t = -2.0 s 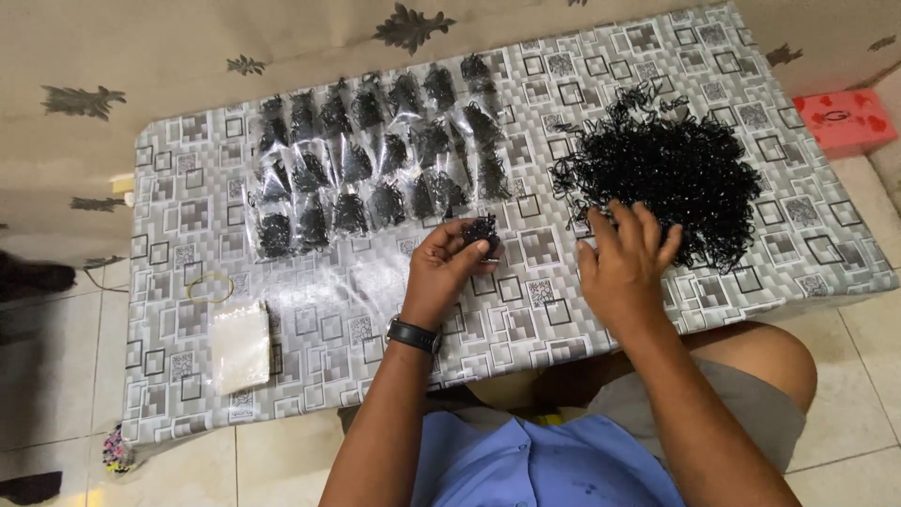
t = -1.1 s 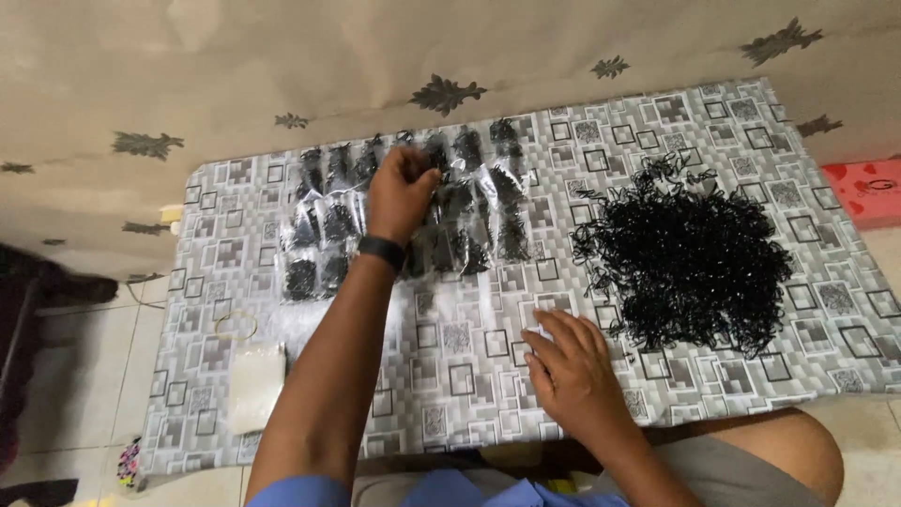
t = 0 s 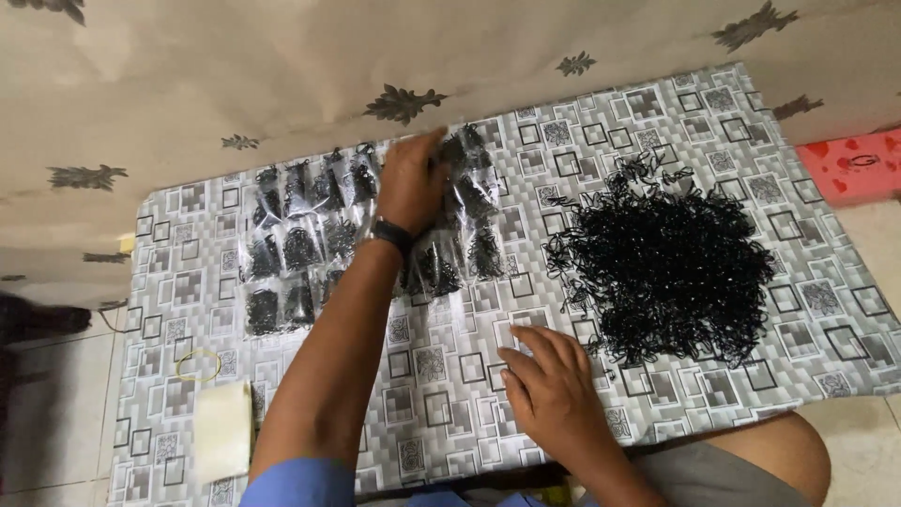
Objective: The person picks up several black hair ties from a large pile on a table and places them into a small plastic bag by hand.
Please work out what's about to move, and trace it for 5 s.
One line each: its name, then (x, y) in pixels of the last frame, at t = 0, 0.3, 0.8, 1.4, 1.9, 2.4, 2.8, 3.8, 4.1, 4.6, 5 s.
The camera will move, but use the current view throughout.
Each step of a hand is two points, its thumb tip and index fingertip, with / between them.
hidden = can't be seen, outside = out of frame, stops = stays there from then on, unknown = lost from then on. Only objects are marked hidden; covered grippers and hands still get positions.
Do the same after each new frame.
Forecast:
left hand: (450, 168)/(450, 136) (484, 303)/(487, 282) (478, 343)/(483, 329) (471, 335)/(475, 326) (468, 333)/(475, 321) (450, 386)/(443, 347) (404, 386)/(369, 337) (399, 370)/(363, 325) stops
right hand: (505, 378)/(503, 352) (505, 374)/(504, 342) (520, 334)/(517, 312) (472, 234)/(486, 196) (546, 338)/(557, 306) (587, 346)/(600, 313) (624, 306)/(616, 292) (622, 299)/(619, 279) (559, 303)/(558, 276) (572, 261)/(574, 250) (609, 176)/(638, 153)

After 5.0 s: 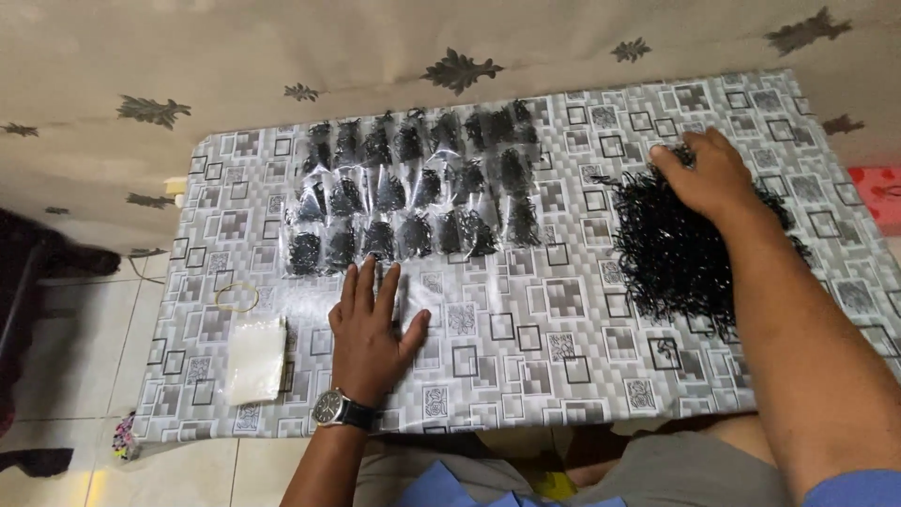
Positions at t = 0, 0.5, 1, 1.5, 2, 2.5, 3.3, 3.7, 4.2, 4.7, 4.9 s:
large pile of black hair ties: (697, 239) (705, 256) (712, 249) (708, 258) (695, 249) (698, 252) (688, 246) (681, 239) stops
left hand: (425, 314)/(398, 265) (425, 315)/(398, 266) (424, 310)/(395, 266) (423, 312)/(395, 267) (421, 311)/(395, 268) (419, 312)/(394, 266) (416, 311)/(389, 265) (412, 307)/(388, 261) (285, 353)/(256, 336) (269, 346)/(262, 347) (251, 337)/(248, 344)
right hand: (652, 150)/(681, 135) (691, 206)/(688, 194) (596, 212)/(595, 190) (689, 246)/(703, 209) (657, 182)/(676, 162) (747, 240)/(800, 233) (707, 296)/(744, 251) (682, 244)/(689, 220) (668, 261)/(667, 245) (667, 253)/(674, 251) (657, 248)/(666, 247)

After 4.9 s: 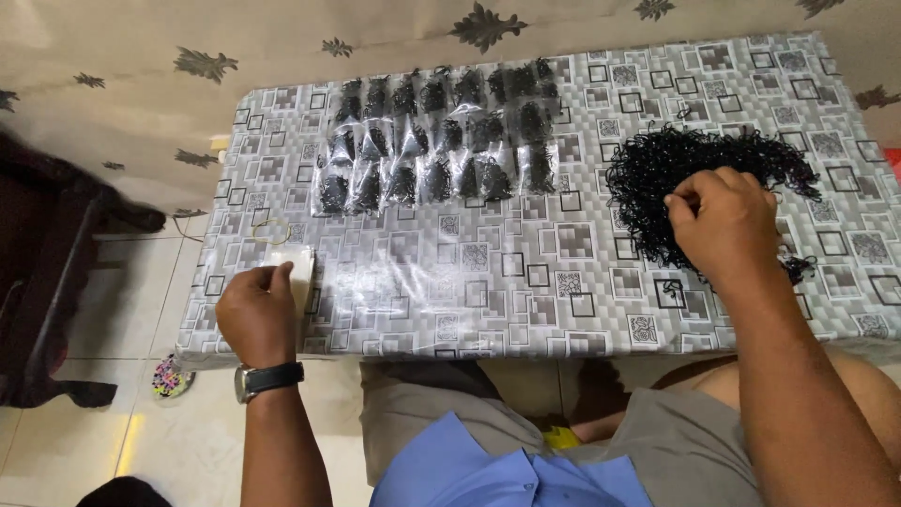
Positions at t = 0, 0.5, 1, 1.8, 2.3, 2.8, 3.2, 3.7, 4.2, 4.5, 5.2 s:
small clear plastic bag: (289, 276) (529, 246) (549, 216) (541, 207) (544, 220) (547, 212) (541, 216) (540, 218) (527, 213) (526, 213) (537, 212)
left hand: (286, 265)/(283, 272) (529, 234)/(530, 223) (544, 204)/(547, 200) (553, 228)/(547, 180) (559, 243)/(553, 184) (548, 233)/(546, 186) (551, 235)/(553, 184) (552, 235)/(556, 185) (545, 221)/(536, 178) (547, 222)/(534, 185) (552, 224)/(542, 188)
right hand: (672, 200)/(681, 200) (536, 247)/(535, 236) (560, 205)/(568, 191) (568, 208)/(562, 200) (572, 218)/(547, 214) (584, 223)/(573, 203) (568, 220)/(544, 211) (563, 229)/(541, 211) (628, 208)/(637, 185) (651, 191)/(650, 182) (575, 196)/(571, 185)

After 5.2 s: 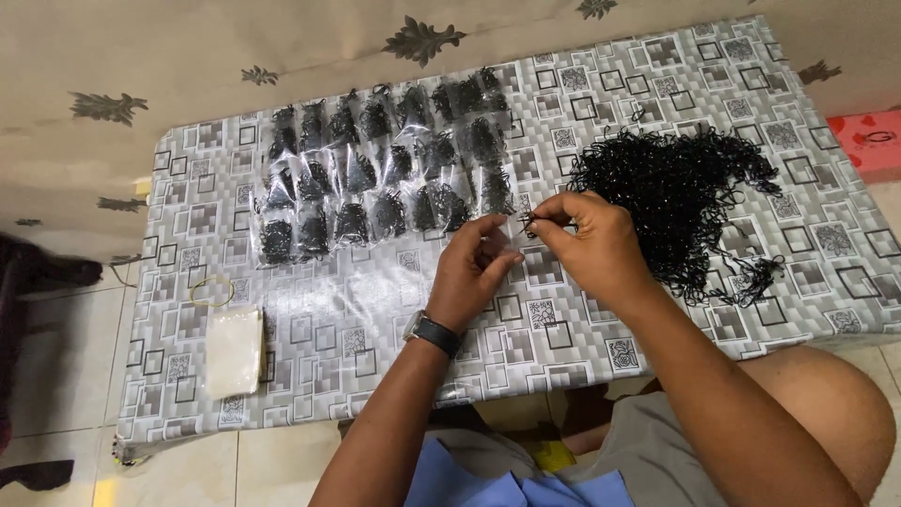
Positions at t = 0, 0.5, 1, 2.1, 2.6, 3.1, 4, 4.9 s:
small clear plastic bag: (500, 245) (499, 246) (489, 244) (492, 246) (496, 246) (503, 246) (416, 246) (496, 245)
left hand: (517, 256)/(502, 219) (519, 257)/(503, 217) (516, 254)/(493, 212) (516, 258)/(495, 215) (518, 259)/(499, 214) (518, 261)/(503, 214) (445, 239)/(410, 201) (523, 263)/(501, 212)
right hand: (537, 228)/(532, 217) (535, 224)/(523, 217) (614, 222)/(617, 203) (610, 239)/(616, 218) (579, 216)/(578, 204) (532, 232)/(519, 220) (454, 296)/(450, 263) (591, 230)/(590, 216)

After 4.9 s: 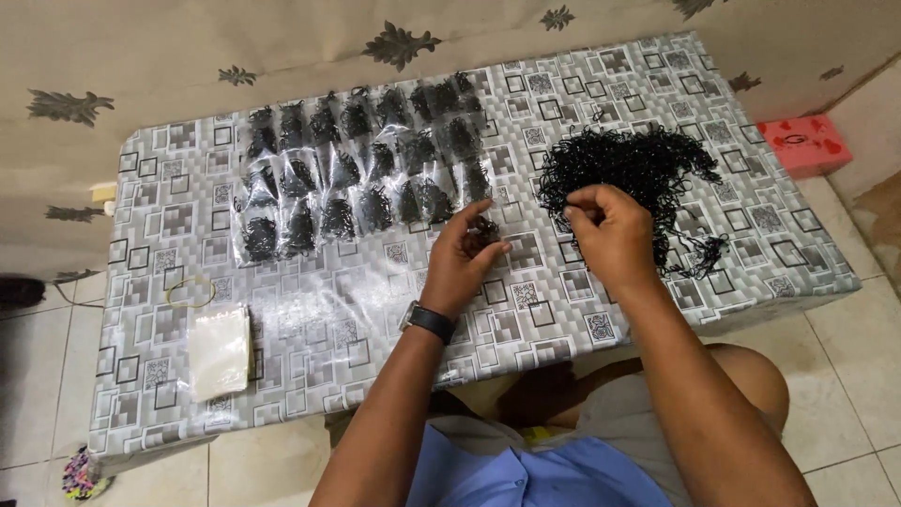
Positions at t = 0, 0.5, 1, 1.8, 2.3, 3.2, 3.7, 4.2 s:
right hand: (568, 215)/(567, 203) (520, 209)/(509, 198) (566, 215)/(576, 191) (524, 213)/(516, 202) (518, 208)/(507, 196) (598, 240)/(595, 232) (527, 218)/(520, 207) (521, 210)/(510, 203)

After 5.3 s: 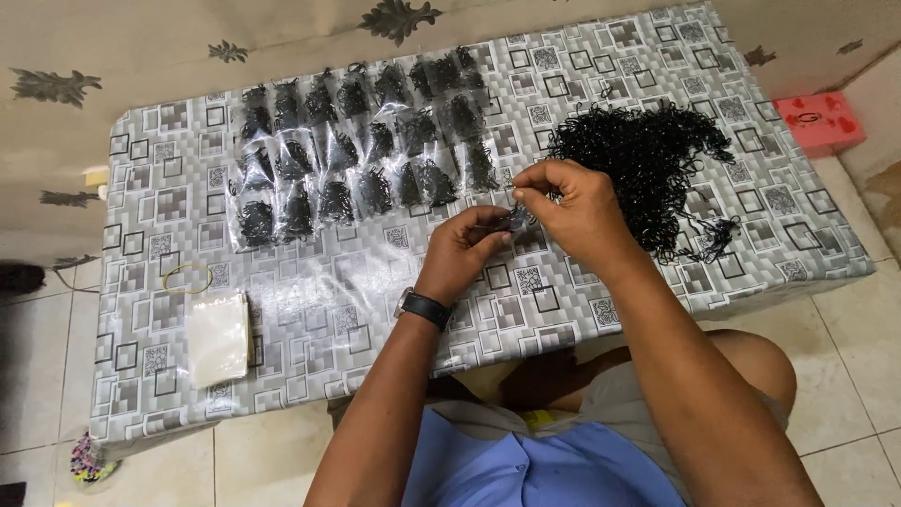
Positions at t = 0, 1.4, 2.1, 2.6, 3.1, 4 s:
small clear plastic bag: (507, 225) (496, 226) (491, 220) (498, 223) (492, 219) (494, 206)
left hand: (511, 234)/(507, 208) (500, 245)/(507, 204) (502, 237)/(496, 201) (508, 239)/(503, 202) (503, 236)/(494, 199) (497, 224)/(488, 196)
right hand: (520, 194)/(514, 184) (519, 196)/(504, 189) (579, 204)/(579, 201) (520, 198)/(514, 193) (516, 200)/(500, 200) (591, 230)/(588, 222)

